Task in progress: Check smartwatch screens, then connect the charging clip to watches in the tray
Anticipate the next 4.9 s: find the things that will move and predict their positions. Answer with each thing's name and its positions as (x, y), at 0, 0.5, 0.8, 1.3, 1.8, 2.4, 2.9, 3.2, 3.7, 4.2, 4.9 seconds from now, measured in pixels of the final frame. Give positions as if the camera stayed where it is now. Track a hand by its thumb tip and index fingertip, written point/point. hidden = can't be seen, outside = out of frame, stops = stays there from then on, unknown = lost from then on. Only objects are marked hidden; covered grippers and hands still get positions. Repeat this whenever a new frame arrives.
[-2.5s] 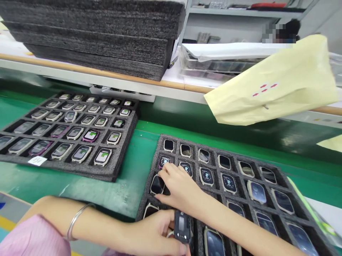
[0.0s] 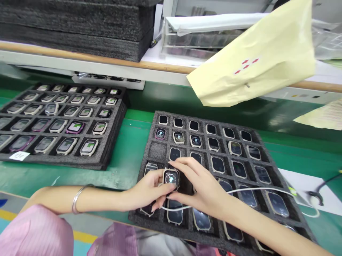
black charging clip with white cable: hidden hidden hidden (170, 178) (178, 170) hidden hidden hidden hidden hidden (177, 171)
silver smartwatch: (171, 178) (170, 178) (171, 179) (160, 151) stops
silver smartwatch: (175, 154) (175, 154) (175, 154) (177, 154) (179, 154) (177, 168) (179, 171) (178, 171) (179, 173) (179, 172) (184, 155)
left hand: (177, 183)/(173, 185) (175, 183)/(173, 182) (177, 186)/(175, 180) (176, 196)/(173, 185) (188, 187)/(183, 175) (188, 183)/(182, 174) (185, 176)/(181, 180) (185, 177)/(179, 179) (186, 177)/(180, 180) (185, 178)/(180, 179) (189, 185)/(183, 175)
right hand: (172, 192)/(170, 168) (169, 190)/(167, 170) (170, 191)/(168, 170) (159, 156)/(159, 143) (176, 158)/(175, 150) (177, 176)/(172, 161) (178, 176)/(175, 162) (178, 177)/(176, 163) (178, 179)/(176, 164) (177, 179)/(176, 164) (180, 161)/(180, 151)

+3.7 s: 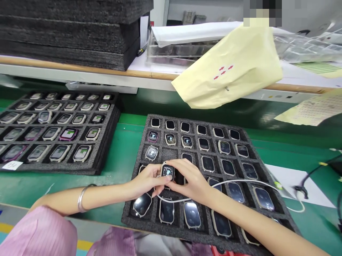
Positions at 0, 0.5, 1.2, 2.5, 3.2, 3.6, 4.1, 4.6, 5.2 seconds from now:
silver smartwatch: (168, 172) (167, 171) (173, 155) (169, 159) stops
silver smartwatch: (186, 159) (186, 159) (186, 159) (182, 171) (180, 174) (181, 175) (181, 176) (181, 175) (179, 178)
left hand: (174, 176)/(169, 179) (173, 177)/(169, 179) (177, 183)/(173, 174) (193, 184)/(186, 176) (190, 181)/(186, 180) (191, 181)/(184, 181) (191, 181)/(185, 180) (191, 182)/(184, 180) (189, 189)/(180, 184)
right hand: (167, 178)/(165, 164) (167, 178)/(165, 164) (169, 161)/(169, 151) (183, 179)/(180, 164) (183, 181)/(179, 168) (182, 182)/(179, 168) (182, 182)/(179, 168) (181, 183)/(178, 168) (181, 189)/(182, 171)

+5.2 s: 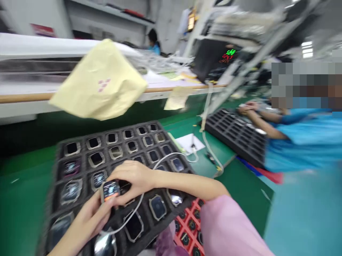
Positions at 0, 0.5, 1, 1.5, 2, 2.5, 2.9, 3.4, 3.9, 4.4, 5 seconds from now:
silver smartwatch: (111, 190) (123, 172) (122, 167) stops
silver smartwatch: (137, 161) (141, 162) (144, 164) (133, 168) (130, 180) (130, 183) (128, 178) (126, 179) (125, 186) (125, 179) (127, 176)
right hand: (114, 200)/(109, 181) (120, 181)/(123, 168) (143, 170)/(143, 161) (135, 174)/(131, 164) (132, 189)/(128, 174) (130, 193)/(129, 178) (130, 186)/(127, 174) (131, 183)/(122, 173) (132, 184)/(118, 177) (130, 193)/(115, 172) (130, 179)/(119, 166)

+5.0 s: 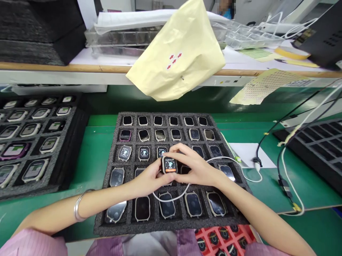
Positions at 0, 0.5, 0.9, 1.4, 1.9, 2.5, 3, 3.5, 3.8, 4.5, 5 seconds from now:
black charging clip with white cable: hidden (170, 166) (193, 164) hidden hidden hidden hidden hidden hidden hidden hidden
silver smartwatch: (169, 165) (186, 152) stops
silver smartwatch: (198, 151) (200, 150) (201, 151) (189, 163) (188, 165) (190, 166) (189, 168) (184, 160) (192, 169) (188, 163) (190, 167)
left hand: (175, 173)/(173, 166) (180, 178)/(175, 171) (206, 174)/(197, 169) (206, 174)/(197, 169) (202, 169)/(192, 171) (201, 173)/(194, 173) (202, 174)/(194, 174) (191, 157)/(194, 167) (204, 176)/(201, 176) (198, 166)/(194, 177) (198, 166)/(200, 179)
right hand: (173, 170)/(165, 153) (196, 155)/(190, 147) (200, 157)/(199, 148) (192, 172)/(186, 159) (191, 172)/(186, 158) (193, 177)/(189, 158) (191, 178)/(188, 161) (221, 162)/(213, 155) (229, 187)/(220, 174) (190, 174)/(183, 155) (198, 166)/(184, 156)

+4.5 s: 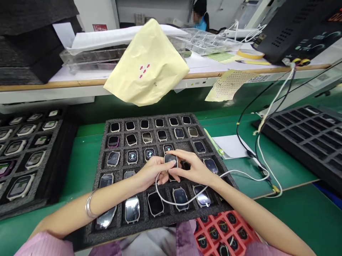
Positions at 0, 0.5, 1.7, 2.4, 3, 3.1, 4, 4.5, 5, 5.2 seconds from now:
silver smartwatch: (171, 161) (173, 164) (172, 166) (172, 166) (175, 172) (175, 170) (176, 158) (170, 165) stops
left hand: (176, 161)/(176, 172) (176, 161)/(179, 173) (179, 168)/(176, 171) (180, 171)/(178, 171) (182, 175)/(181, 181) (182, 173)/(181, 177) (171, 155)/(177, 173) (179, 169)/(176, 170) (176, 168)/(174, 167) (176, 169)/(174, 168)
right hand: (171, 170)/(166, 153) (176, 161)/(165, 154) (172, 172)/(169, 158) (172, 173)/(169, 159) (183, 172)/(174, 162) (182, 173)/(173, 161) (175, 166)/(173, 153) (172, 173)/(166, 157) (174, 175)/(168, 156) (174, 176)/(169, 157)

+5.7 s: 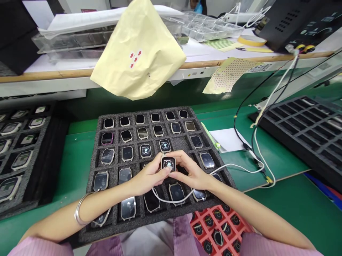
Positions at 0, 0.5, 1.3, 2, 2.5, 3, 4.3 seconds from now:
silver smartwatch: (168, 164) (169, 167) (167, 162) (168, 163) (163, 159) (160, 151) (160, 154)
left hand: (172, 167)/(172, 163) (173, 169)/(171, 162) (174, 170)/(170, 163) (175, 183)/(174, 163) (169, 161)/(168, 161) (161, 154)/(161, 153) (163, 153)/(161, 149)
right hand: (170, 173)/(166, 157) (173, 179)/(167, 160) (169, 171)/(164, 154) (170, 168)/(166, 153) (164, 166)/(160, 151) (161, 160)/(156, 143) (160, 161)/(159, 147)

